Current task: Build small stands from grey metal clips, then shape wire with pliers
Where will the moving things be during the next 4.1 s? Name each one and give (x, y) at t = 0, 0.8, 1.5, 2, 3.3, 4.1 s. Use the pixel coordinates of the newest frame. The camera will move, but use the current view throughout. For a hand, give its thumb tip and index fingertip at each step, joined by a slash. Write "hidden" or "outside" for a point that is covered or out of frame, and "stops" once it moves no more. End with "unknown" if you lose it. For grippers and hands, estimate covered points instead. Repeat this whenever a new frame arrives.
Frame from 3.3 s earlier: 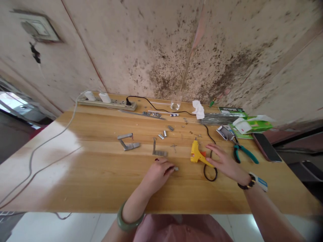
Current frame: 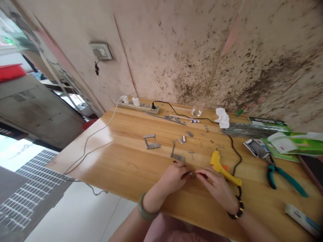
left hand: (189, 175)/(193, 174) (190, 173)/(192, 172) (193, 173)/(197, 176) (196, 175)/(197, 180) (194, 175)/(198, 179) (195, 174)/(198, 177)

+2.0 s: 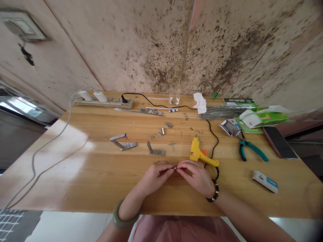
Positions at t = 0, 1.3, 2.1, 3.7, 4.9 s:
bunch of grey staple strips: hidden hidden hidden (209, 177) (180, 147)
left hand: (175, 170)/(178, 174) (174, 170)/(178, 172) (174, 168)/(178, 170) (172, 169)/(174, 170) (170, 167)/(174, 167)
right hand: (178, 169)/(176, 170) (178, 168)/(176, 169) (176, 166)/(174, 167) (214, 165)/(205, 164) unknown

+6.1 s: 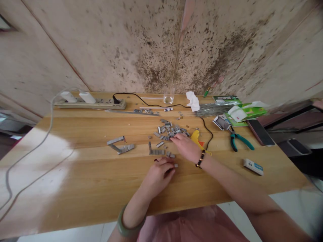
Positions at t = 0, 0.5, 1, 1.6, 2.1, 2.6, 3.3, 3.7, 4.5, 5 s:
left hand: (173, 170)/(177, 171) (172, 168)/(176, 169) (173, 168)/(175, 169) (173, 168)/(176, 169) (174, 168)/(176, 169) (173, 168)/(176, 169) (173, 168)/(176, 169) (173, 168)/(176, 168) (173, 167)/(175, 168) (172, 164)/(175, 164)
right hand: (176, 144)/(170, 142) (175, 152)/(166, 150) (174, 149)/(166, 149) (171, 151)/(171, 150) (175, 137)/(172, 137) (175, 137)/(168, 134) (182, 139)/(178, 140) (180, 129)/(177, 130) (183, 145)/(182, 145) (177, 164)/(173, 159)

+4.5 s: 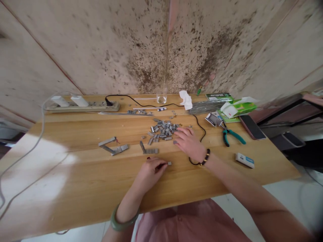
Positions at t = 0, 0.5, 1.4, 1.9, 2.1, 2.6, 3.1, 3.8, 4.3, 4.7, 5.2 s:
left hand: (166, 165)/(168, 166) (165, 162)/(168, 161) (169, 166)/(172, 164) (169, 166)/(167, 159) (168, 165)/(165, 161) (167, 164)/(166, 161) (167, 165)/(167, 161) (168, 166)/(167, 161) (169, 165)/(168, 162) (168, 164)/(167, 162) (166, 162)/(165, 158)
right hand: (175, 143)/(175, 143) (169, 161)/(165, 157) (171, 164)/(168, 162) (171, 164)/(169, 160) (170, 163)/(168, 160) (170, 163)/(169, 161) (171, 163)/(168, 160) (170, 164)/(168, 160) (170, 164)/(168, 161) (171, 163)/(168, 160) (171, 161)/(170, 157)

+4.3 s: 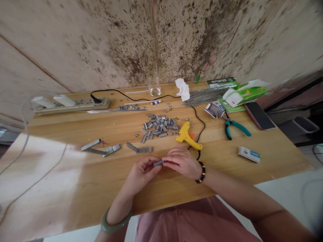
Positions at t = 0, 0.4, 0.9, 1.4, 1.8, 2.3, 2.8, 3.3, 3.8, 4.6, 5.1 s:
left hand: (162, 167)/(161, 163) (161, 166)/(160, 162) (158, 163)/(158, 158) (160, 164)/(161, 160) (160, 165)/(161, 160) (159, 165)/(161, 158) (160, 165)/(161, 155) (161, 165)/(162, 155) (161, 165)/(162, 155) (159, 162)/(159, 155) (160, 163)/(160, 158)
right hand: (163, 165)/(161, 161) (163, 165)/(161, 160) (163, 161)/(163, 157) (163, 164)/(160, 159) (163, 164)/(159, 160) (163, 164)/(160, 160) (164, 164)/(160, 160) (162, 164)/(160, 159) (164, 163)/(160, 161) (164, 162)/(160, 156) (165, 161)/(159, 151)

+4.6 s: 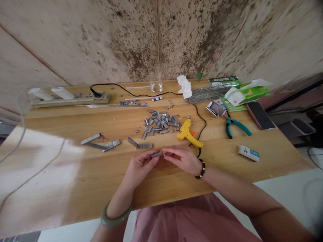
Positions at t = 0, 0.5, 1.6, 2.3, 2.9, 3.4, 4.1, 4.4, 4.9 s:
yellow hot glue gun: (187, 133) (187, 133) (187, 133) (187, 133) (187, 133) (186, 132) (177, 150) (176, 154) (176, 156)
left hand: (159, 158)/(160, 151) (160, 159)/(161, 154) (162, 161)/(163, 156) (158, 156)/(159, 151) (158, 156)/(159, 154) (158, 156)/(160, 155) (153, 154)/(155, 151) stops
right hand: (165, 158)/(161, 152) (165, 158)/(160, 148) (165, 159)/(160, 149) (168, 153)/(165, 153) (177, 149)/(174, 145) (191, 141)/(191, 132) (179, 157)/(177, 151) (180, 160)/(177, 156) (180, 162)/(178, 159)

